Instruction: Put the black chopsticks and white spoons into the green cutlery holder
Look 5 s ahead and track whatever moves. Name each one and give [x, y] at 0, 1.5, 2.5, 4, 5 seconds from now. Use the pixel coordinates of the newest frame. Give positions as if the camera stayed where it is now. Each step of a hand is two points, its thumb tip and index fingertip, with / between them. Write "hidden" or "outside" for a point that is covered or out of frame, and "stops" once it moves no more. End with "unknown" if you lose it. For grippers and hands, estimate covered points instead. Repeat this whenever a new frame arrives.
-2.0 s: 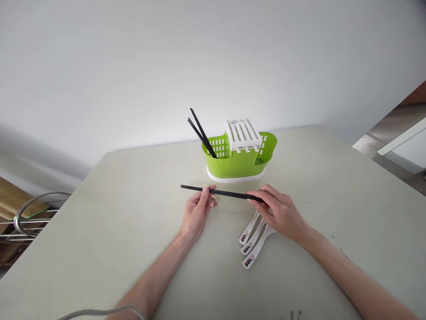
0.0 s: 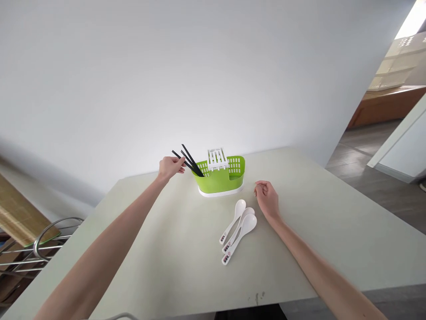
white plastic spoon: [240, 236] [240, 236] [237, 240] [232, 205] [182, 167]
left hand: [189, 160]/[184, 166] [188, 196]/[188, 206] stops
right hand: [257, 187]/[256, 185] [257, 216]/[260, 213] [252, 222]/[256, 232] [232, 180]/[233, 188] [185, 166]/[186, 169]

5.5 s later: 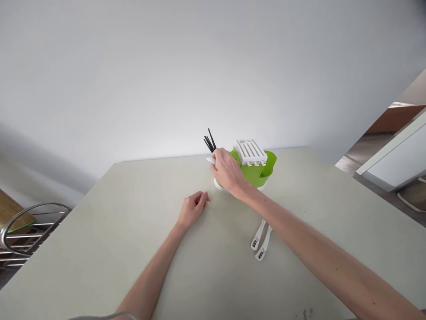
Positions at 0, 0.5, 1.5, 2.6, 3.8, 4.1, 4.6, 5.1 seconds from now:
white plastic spoon: [268, 237] [268, 237] [268, 234] [253, 145] [223, 166] stops
white plastic spoon: [261, 228] [261, 228] [261, 228] [261, 228] [261, 228] [261, 228] [264, 220] [250, 214]
right hand: [216, 163]/[211, 162] [252, 194]/[244, 196] [277, 215]/[274, 216] [271, 131]/[265, 133] [227, 171]/[221, 167] [246, 200]/[242, 202] [272, 202]/[275, 201] [257, 192]/[262, 200]

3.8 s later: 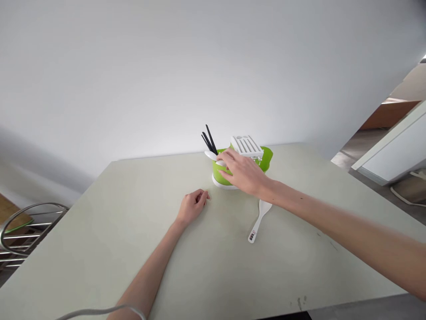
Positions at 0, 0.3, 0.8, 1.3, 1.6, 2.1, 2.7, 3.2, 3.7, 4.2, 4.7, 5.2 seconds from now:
white plastic spoon: [260, 219] [260, 219] [262, 216] [248, 209] [248, 151] [232, 150] [230, 165] stops
right hand: [224, 168]/[218, 163] [243, 195]/[239, 197] [269, 197]/[272, 197] [253, 188]/[258, 195] [263, 132]/[262, 137] [246, 148]/[238, 152] [240, 169]/[236, 169] [253, 190]/[244, 190] [254, 192]/[253, 196] [255, 195]/[253, 198] stops

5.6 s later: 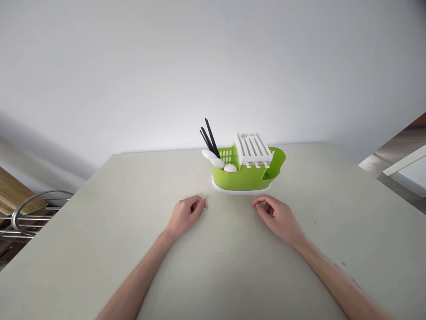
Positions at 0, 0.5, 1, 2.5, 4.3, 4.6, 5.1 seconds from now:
green cutlery holder: [247, 169] [247, 169] [247, 169] [245, 169] [315, 157] stops
right hand: [258, 206]/[255, 208] [258, 206]/[255, 208] [258, 205]/[255, 208] [266, 205]/[269, 181] [334, 191]/[345, 168] [321, 211]/[329, 190] [313, 212]/[311, 196]

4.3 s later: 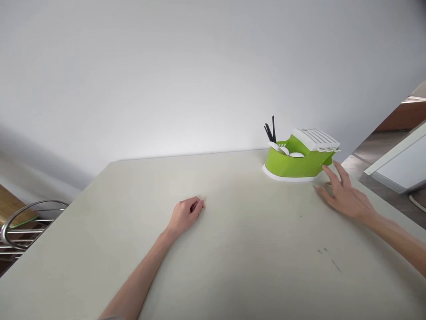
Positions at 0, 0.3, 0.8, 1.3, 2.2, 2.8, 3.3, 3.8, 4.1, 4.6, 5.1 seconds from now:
green cutlery holder: [300, 159] [300, 159] [300, 159] [300, 159] [300, 159] [300, 159] [300, 159] [295, 160] [278, 165] [239, 180] [227, 185]
left hand: [203, 201]/[202, 212] [202, 201]/[201, 212] [200, 201]/[200, 212] [202, 200]/[201, 211] [203, 199]/[201, 211] [203, 200]/[201, 211] [201, 202]/[199, 212] [201, 202]/[199, 213] [201, 202]/[198, 213] [196, 194]/[201, 208] [185, 188]/[196, 202]
right hand: [317, 188]/[325, 168] [307, 207]/[313, 188] [301, 208]/[299, 194] [305, 208]/[299, 197] [307, 209]/[301, 200] [307, 210]/[301, 202] [313, 190]/[322, 171] [309, 181]/[313, 163] [294, 186]/[295, 171] [257, 208]/[251, 188] [248, 210]/[238, 191]

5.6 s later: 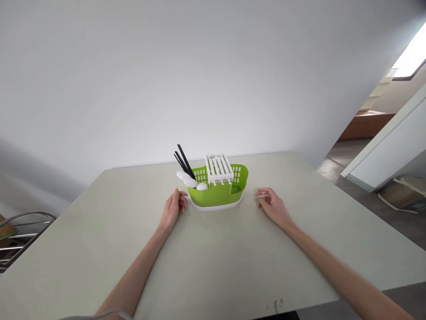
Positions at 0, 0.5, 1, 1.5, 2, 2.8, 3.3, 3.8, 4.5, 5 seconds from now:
bunch of black chopsticks: [185, 163] [185, 163] [188, 163] [137, 147] [141, 208] [143, 211] [131, 214] [131, 213] [137, 228] [121, 252]
left hand: [178, 187]/[186, 196] [175, 143]/[175, 151] [192, 137]/[180, 141] [136, 110]/[91, 119] [149, 172]/[123, 188] [158, 192]/[137, 206] [146, 189]/[120, 203] [146, 189]/[122, 200] [148, 195]/[128, 208] [138, 209]/[136, 219]
right hand: [261, 200]/[258, 194] [260, 201]/[254, 198] [259, 201]/[254, 201] [260, 202]/[255, 202] stops

